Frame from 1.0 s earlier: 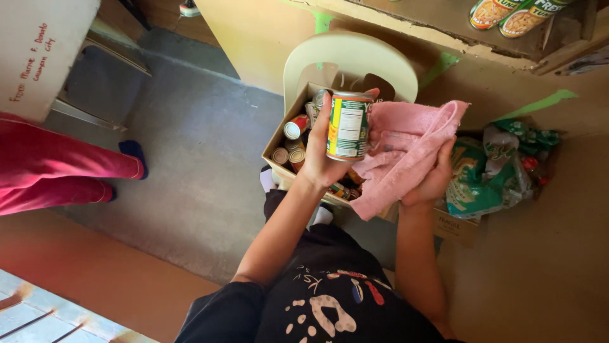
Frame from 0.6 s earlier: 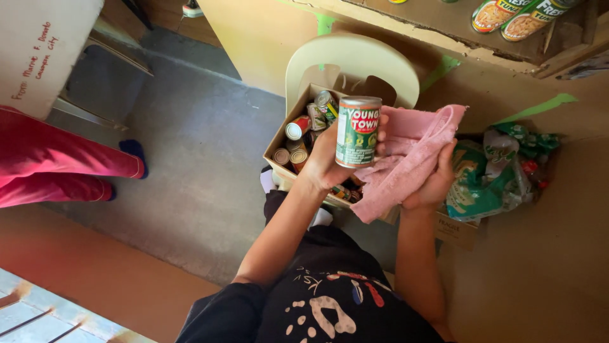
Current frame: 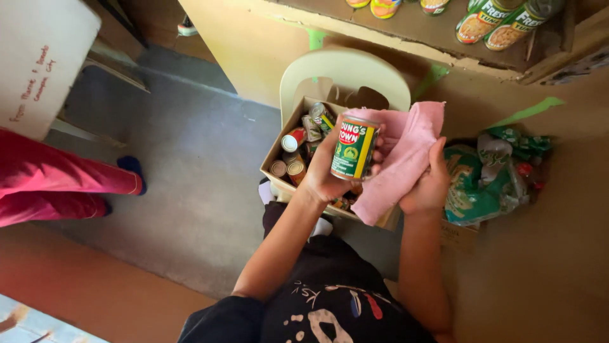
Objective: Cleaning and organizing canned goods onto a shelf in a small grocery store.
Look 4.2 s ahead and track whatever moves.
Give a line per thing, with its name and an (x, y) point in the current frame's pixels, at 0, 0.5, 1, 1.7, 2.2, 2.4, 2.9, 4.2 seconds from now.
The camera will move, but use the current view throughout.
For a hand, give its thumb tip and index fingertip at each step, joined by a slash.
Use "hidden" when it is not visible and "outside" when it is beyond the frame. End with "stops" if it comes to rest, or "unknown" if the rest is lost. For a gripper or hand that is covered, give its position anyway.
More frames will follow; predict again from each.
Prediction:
green Young's Town can: (354, 148) (353, 151) (348, 143) (368, 105) (433, 14) (432, 8) outside hidden
pink cloth: (402, 157) (376, 142) (382, 162) (371, 171) stops
yellow-label can: (384, 7) (384, 7) (384, 7) (384, 7) (384, 7) (384, 7) (384, 7) outside
yellow-label can: (358, 3) (358, 3) (358, 3) (358, 3) (358, 3) (358, 3) outside outside
left hand: (335, 113)/(377, 125) (344, 120)/(372, 136) (332, 117)/(365, 128) (380, 102)/(358, 65) (406, 19)/outside (411, 6)/outside outside outside
right hand: (445, 137)/(396, 124) (376, 130)/(376, 122) (403, 127)/(383, 124) (361, 128)/(375, 96) (410, 28)/(453, 2) (407, 18)/outside (400, 7)/outside outside

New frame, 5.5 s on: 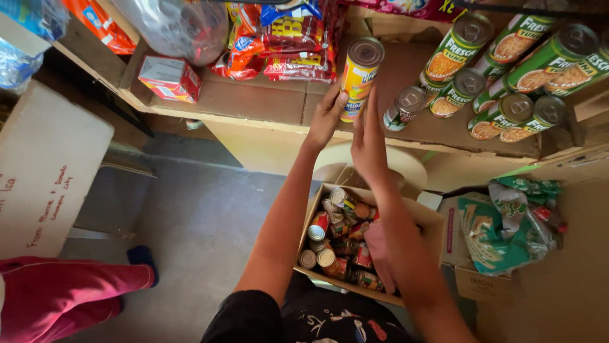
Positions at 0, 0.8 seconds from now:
green Young's Town can: (404, 108) (383, 88)
left hand: (345, 95)/(345, 75) (359, 116)/(348, 82)
right hand: (357, 119)/(374, 88) (383, 125)/(377, 108)

